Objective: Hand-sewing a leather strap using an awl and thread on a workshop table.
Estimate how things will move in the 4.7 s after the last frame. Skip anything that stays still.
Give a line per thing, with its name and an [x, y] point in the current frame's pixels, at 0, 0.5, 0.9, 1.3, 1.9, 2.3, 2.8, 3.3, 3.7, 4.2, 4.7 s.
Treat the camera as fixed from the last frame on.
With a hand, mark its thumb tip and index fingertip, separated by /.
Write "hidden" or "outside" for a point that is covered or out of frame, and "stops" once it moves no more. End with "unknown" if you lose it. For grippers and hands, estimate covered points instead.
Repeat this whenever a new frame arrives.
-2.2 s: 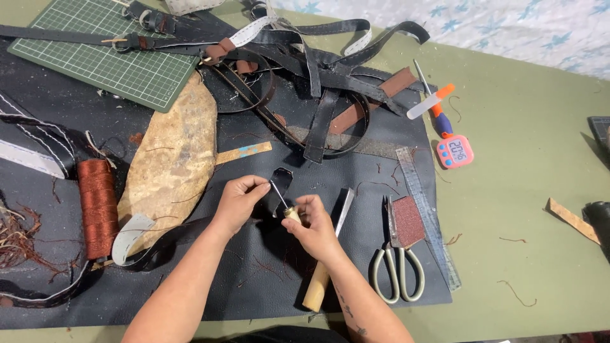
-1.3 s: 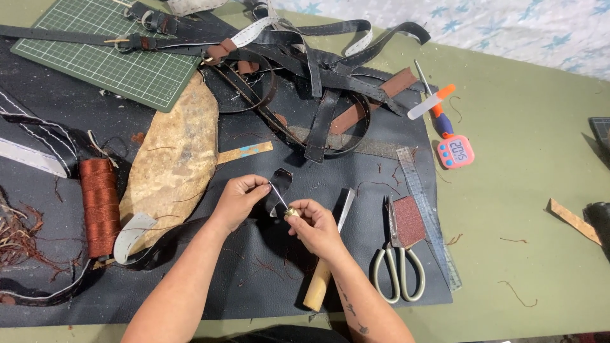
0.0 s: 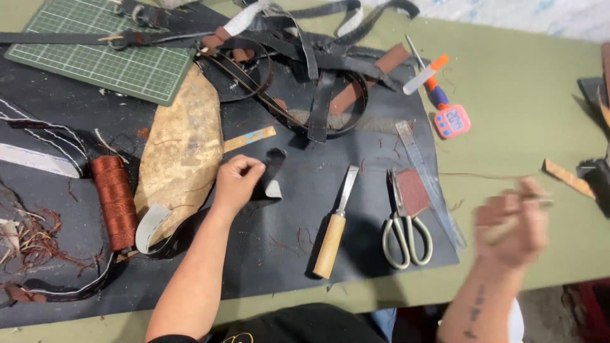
wooden-handled sewing awl: [519, 215] [482, 211] [310, 182] [309, 184] [310, 192] [364, 183] [468, 182] [318, 183] [285, 204] stops
black leather strap with pale stitched underside: [195, 224] [208, 217] [209, 217] [210, 215] [217, 219] [307, 197] [350, 172] [349, 170] [344, 169] stops
left hand: [262, 167]/[263, 171] [265, 170]/[258, 151] [276, 178]/[259, 150] [282, 184]/[278, 158] [283, 188]/[291, 186] [260, 170]/[268, 167] [264, 178]/[268, 170] [272, 188]/[273, 175] [264, 184]/[265, 174] [257, 183]/[260, 177] [257, 179]/[262, 175]
right hand: [524, 203]/[524, 185] [460, 212]/[468, 195] [288, 195]/[299, 164] [290, 192]/[294, 165] [295, 202]/[288, 162] [371, 187]/[346, 145] [449, 177]/[474, 162] [312, 192]/[316, 165] [286, 213]/[278, 191] stops

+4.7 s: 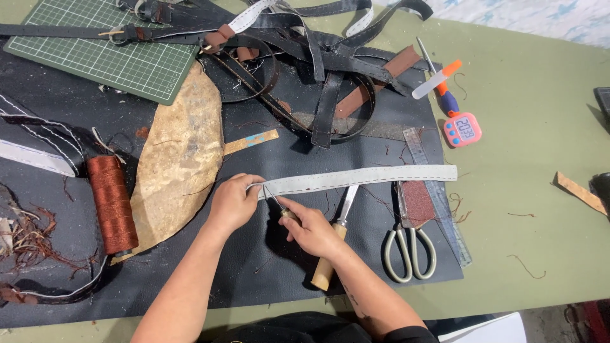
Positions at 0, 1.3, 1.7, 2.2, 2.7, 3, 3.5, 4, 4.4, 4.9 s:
wooden-handled sewing awl: [286, 212] [287, 215] [289, 211] [294, 201] [292, 204] [292, 205] [290, 210] [291, 212] [295, 214] [290, 219]
left hand: [258, 186]/[263, 181] [268, 186]/[269, 185] [278, 193]/[279, 194] [263, 184]/[266, 188] [276, 193]/[275, 184] [269, 193]/[275, 183] [258, 191]/[265, 182] [254, 184]/[261, 183] [256, 202]/[272, 179] [261, 175]/[267, 178]
right hand: [288, 220]/[280, 199] [282, 222]/[277, 196] [285, 220]/[282, 195] [290, 207]/[289, 192] [290, 206]/[286, 195] [288, 209]/[286, 195] [285, 213]/[282, 202] [287, 215]/[284, 204] [288, 219]/[289, 207] [283, 225]/[286, 214]

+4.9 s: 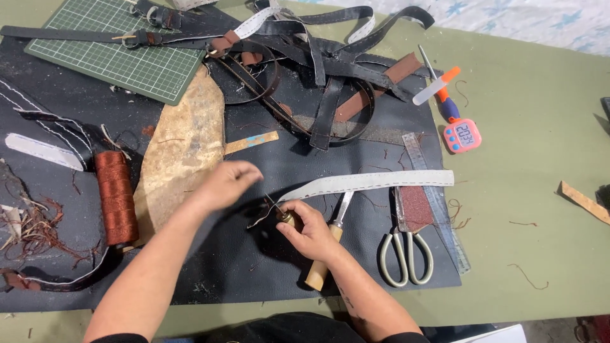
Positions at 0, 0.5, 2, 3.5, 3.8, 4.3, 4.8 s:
left hand: [258, 173]/[265, 176] [280, 208]/[283, 193] [266, 177]/[267, 179] [283, 203]/[280, 182] [269, 188]/[273, 178] [275, 192]/[272, 183] [275, 190]/[273, 188]
right hand: [278, 223]/[281, 212] [282, 216]/[285, 204] [276, 222]/[278, 196] [281, 218]/[289, 205] [282, 215]/[284, 198] stops

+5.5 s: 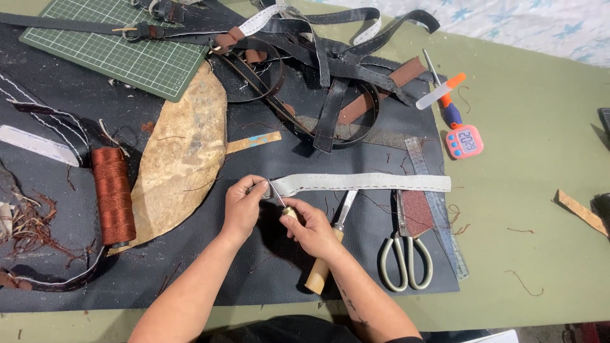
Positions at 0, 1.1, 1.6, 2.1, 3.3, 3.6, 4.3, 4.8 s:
left hand: [264, 183]/[270, 185] [265, 181]/[269, 184] [265, 182]/[269, 182] [270, 189]/[274, 185] [282, 204]/[284, 205] [280, 200]/[282, 203] [268, 193]/[266, 195] [285, 207]/[281, 186]
right hand: [283, 217]/[280, 203] [295, 217]/[281, 208] [281, 226]/[281, 209] [284, 223]/[282, 206] [288, 218]/[282, 216] [287, 217]/[281, 212] [285, 214]/[284, 197] [287, 219]/[291, 192]

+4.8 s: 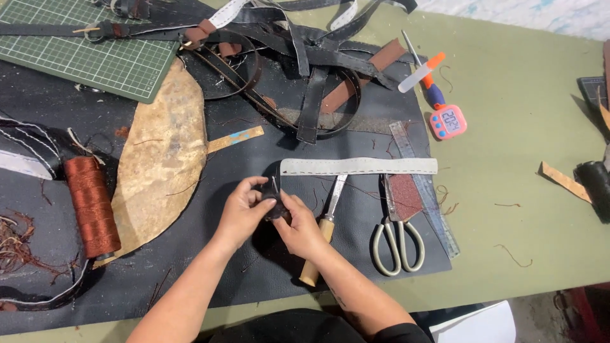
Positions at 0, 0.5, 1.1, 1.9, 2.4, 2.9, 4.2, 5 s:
wooden-handled sewing awl: [284, 208] [275, 212] [270, 217] [272, 216] [272, 215] [272, 214] [279, 208] [272, 216]
left hand: [272, 202]/[266, 181] [255, 191]/[254, 182] [241, 184]/[242, 178] [247, 186]/[251, 181] [247, 182]/[247, 185] [252, 187]/[254, 182] [265, 196]/[266, 195] [246, 197]/[254, 196]
right hand: [275, 214]/[277, 187] [275, 217]/[272, 192] [272, 224]/[262, 198] [271, 222]/[262, 200] [272, 221]/[264, 198] [272, 220]/[264, 197] [270, 217]/[274, 190] [267, 221]/[263, 200]

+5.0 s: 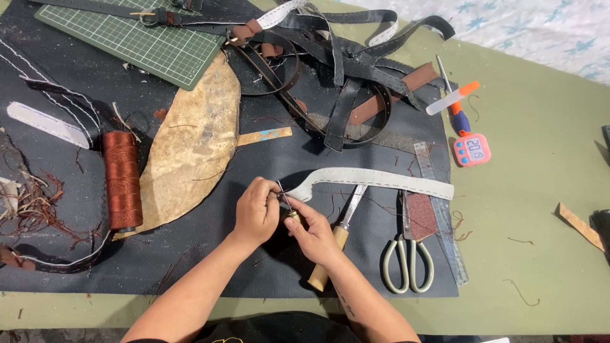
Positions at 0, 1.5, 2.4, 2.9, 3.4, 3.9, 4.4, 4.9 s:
wooden-handled sewing awl: [292, 214] [289, 216] [293, 218] [313, 217] [317, 216] stops
left hand: [270, 192]/[277, 193] [267, 180]/[269, 188] [268, 180]/[273, 184] [292, 208]/[299, 208] [293, 210]/[294, 200] [294, 207]/[295, 207] [260, 185]/[269, 183] [278, 202]/[281, 195]
right hand: [286, 219]/[285, 198] [286, 220]/[282, 202] [285, 222]/[283, 204] [298, 214]/[303, 190] [302, 213]/[303, 203] [301, 210]/[301, 207] [302, 206]/[305, 205] [300, 206]/[307, 192]

